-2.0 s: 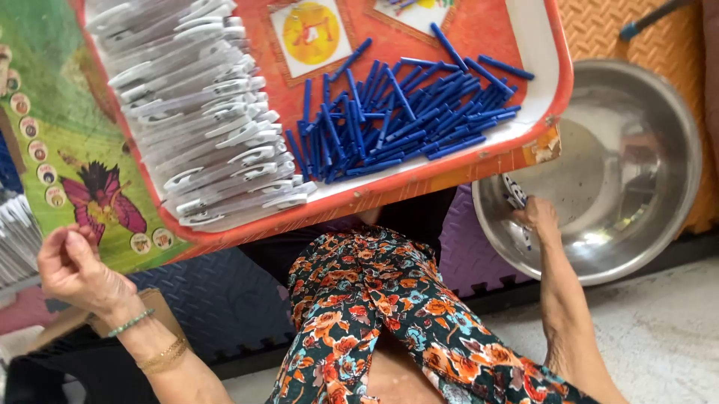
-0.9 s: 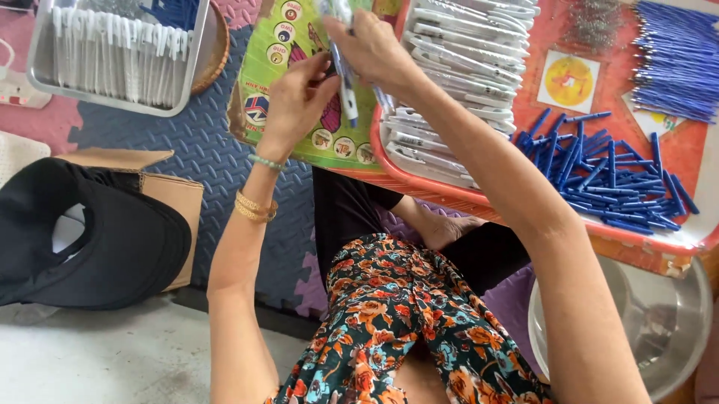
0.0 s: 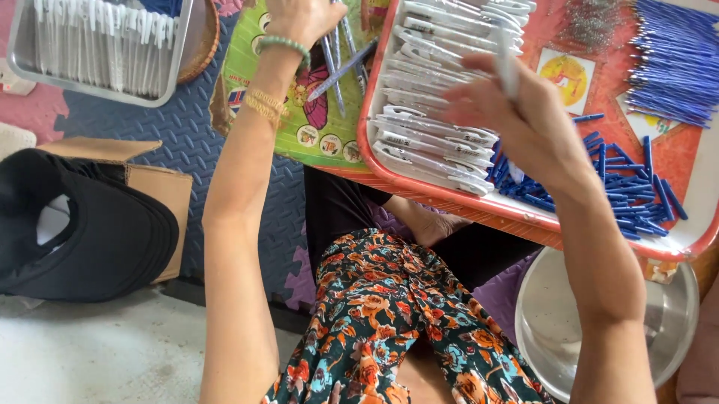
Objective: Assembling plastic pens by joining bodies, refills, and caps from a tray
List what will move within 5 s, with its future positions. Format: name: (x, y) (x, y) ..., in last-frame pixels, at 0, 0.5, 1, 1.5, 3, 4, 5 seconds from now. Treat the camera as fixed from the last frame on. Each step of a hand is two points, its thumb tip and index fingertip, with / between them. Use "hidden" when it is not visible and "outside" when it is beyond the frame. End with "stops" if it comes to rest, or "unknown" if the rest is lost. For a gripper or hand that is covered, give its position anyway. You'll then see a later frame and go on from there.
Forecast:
white and clear pen with blue button: (508, 70) (611, 144) (648, 157) (638, 142) (610, 164) (642, 94) (650, 92)
white and clear pen: hidden hidden (356, 20) (473, 109) (480, 121) (504, 139) (510, 138)
blue plastic pen plunger: hidden hidden hidden (510, 35) (518, 55) hidden (569, 120)
right hand: (476, 83)/(464, 66) (602, 117)/(548, 135) (703, 144)/(633, 133) (564, 128)/(561, 121) (513, 125)/(538, 130) (566, 113)/(548, 119) (601, 99)/(580, 116)

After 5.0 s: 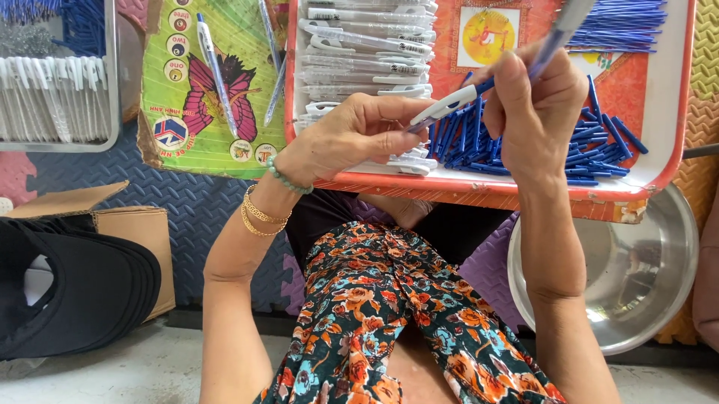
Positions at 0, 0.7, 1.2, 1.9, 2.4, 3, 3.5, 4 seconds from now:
white and clear pen with blue button: (556, 39) (562, 50) (586, 57) (607, 75) (579, 100) (579, 84) (532, 84) (559, 81)
white and clear pen: (433, 116) (426, 114) (419, 110) (425, 118) (425, 120) (409, 113) (439, 98) (434, 83)
blue plastic pen plunger: (485, 85) (500, 82) (499, 94) (499, 106) (498, 113) (509, 116) hidden hidden
left hand: (418, 138)/(445, 109) (415, 133)/(441, 104) (410, 126)/(423, 99) (412, 133)/(432, 103) (409, 135)/(434, 105) (390, 124)/(417, 99) (435, 81)/(428, 101) (419, 66)/(423, 76)
right hand: (508, 58)/(498, 78) (511, 81)/(495, 67) (515, 82)/(496, 94) (523, 97)/(504, 94) (514, 100)/(501, 108) (542, 95)/(531, 131) (494, 104)/(461, 94) (516, 95)/(493, 116)

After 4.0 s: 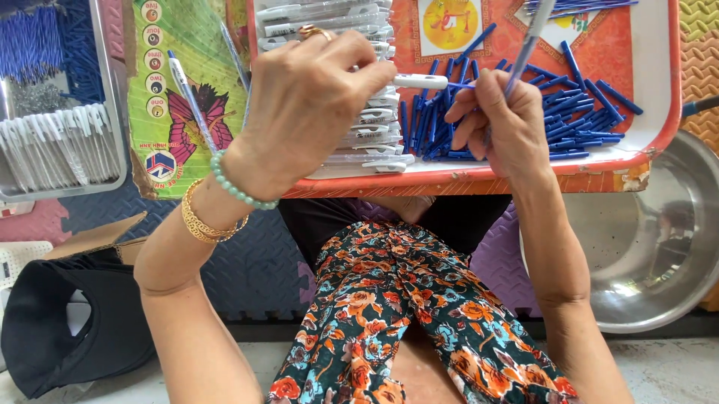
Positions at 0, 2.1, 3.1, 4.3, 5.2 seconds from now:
white and clear pen with blue button: (524, 56) (684, 19) (599, 10) (596, 51) (629, 76)
white and clear pen: (234, 54) (234, 54) (234, 54) (233, 61) (176, 41)
left hand: (370, 67)/(375, 76) outside (319, 73)/(326, 45) (243, 99)/(243, 69) (213, 70)/(197, 56)
right hand: (482, 77)/(464, 103) (658, 3)/outside (586, 17)/(583, 9) (566, 66)/(562, 62) (564, 89)/(543, 89)

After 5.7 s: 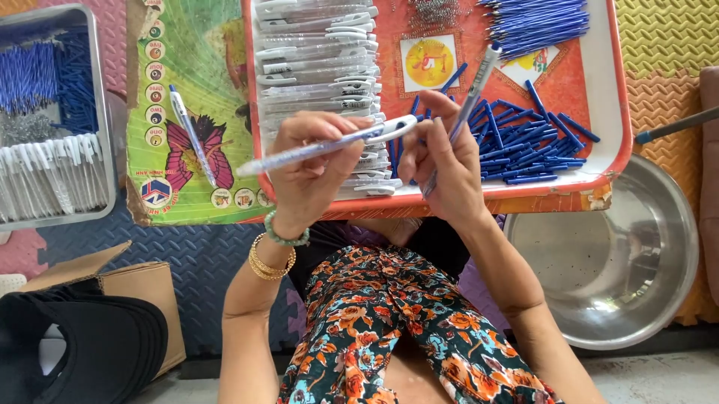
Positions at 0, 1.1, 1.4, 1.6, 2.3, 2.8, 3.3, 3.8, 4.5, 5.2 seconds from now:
white and clear pen with blue button: (464, 114) (538, 99) (519, 130) (521, 129) (513, 140) (514, 141) (505, 145) (489, 183) (515, 103) (511, 113)
white and clear pen: (331, 146) (404, 146) (404, 145) (403, 145) (403, 148) (399, 145) (400, 148) (397, 146) (398, 166) (400, 165)
blue plastic pen plunger: hidden (420, 82) (421, 83) (418, 87) (413, 92) (408, 88) (410, 93) (408, 87) (443, 124) hidden
left hand: (362, 145)/(339, 137) (405, 157)/(417, 143) (409, 157)/(420, 127) (407, 159)/(418, 127) (410, 159)/(420, 122) (405, 155)/(418, 125) (408, 159)/(415, 124) (409, 156)/(410, 121) (400, 177)/(417, 140) (403, 176)/(420, 139)
right hand: (436, 127)/(424, 96) (532, 101)/(479, 115) (450, 131)/(453, 134) (433, 135)/(448, 126) (424, 136)/(440, 135) (437, 130)/(450, 128) (423, 139)/(437, 137) (405, 146)/(421, 152) (455, 123)/(433, 113) (449, 129)/(438, 132)

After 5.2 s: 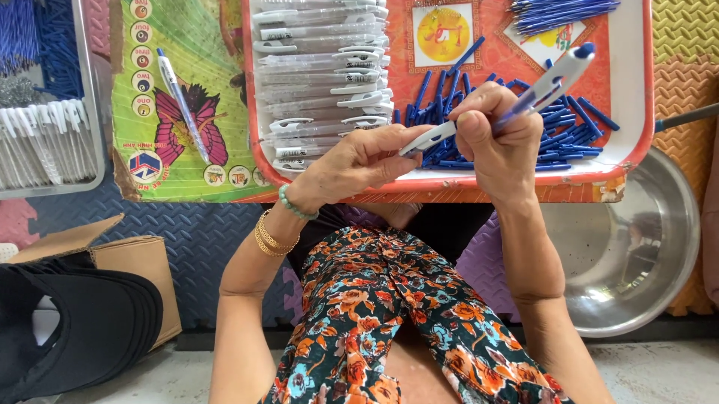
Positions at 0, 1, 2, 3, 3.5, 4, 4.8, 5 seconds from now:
white and clear pen with blue button: (537, 95) (550, 99) (555, 91) (572, 116) (562, 106) (572, 97) (560, 91) (555, 93)
left hand: (412, 160)/(432, 121) (414, 166)/(433, 129) (411, 163)/(427, 123) (406, 171)/(428, 136) (404, 163)/(424, 127) stops
right hand: (467, 111)/(453, 113) (487, 107)/(473, 110) (484, 111)/(465, 105) (481, 126)/(469, 120) (481, 111)/(471, 111) (486, 111)/(481, 100) (469, 114)/(469, 98) (470, 114)/(467, 103)

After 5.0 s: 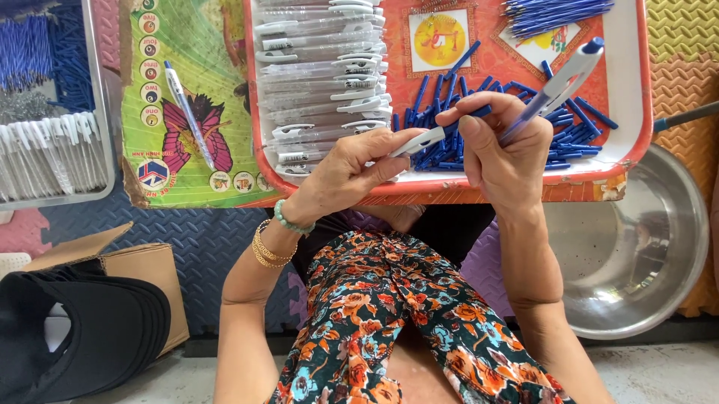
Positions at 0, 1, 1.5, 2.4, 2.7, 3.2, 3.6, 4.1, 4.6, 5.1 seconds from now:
white and clear pen with blue button: (548, 94) (541, 82) (529, 104) (482, 104) (497, 106) (488, 104) (515, 102) (537, 104) (541, 105) (549, 109)
white and clear pen: (398, 151) (400, 151) (404, 154) (385, 145) (380, 135) (380, 102) (376, 103) (358, 101) (358, 93) (351, 91)
left hand: (402, 162)/(419, 128) (404, 161)/(422, 128) (409, 160)/(425, 132) (392, 155)/(405, 125) (391, 139)/(392, 126) (425, 122)/(412, 131) (389, 94)/(383, 110) (374, 85)/(362, 102) (356, 74)/(347, 103) (355, 73)/(346, 95)
right hand: (465, 116)/(462, 106) (461, 111)/(468, 110) (460, 123)/(459, 128) (463, 127)/(474, 113) (476, 114)/(484, 106) (453, 115)/(428, 111) (462, 122)/(453, 117) (477, 124)/(470, 122) (483, 124)/(476, 121) (493, 126)/(485, 123)

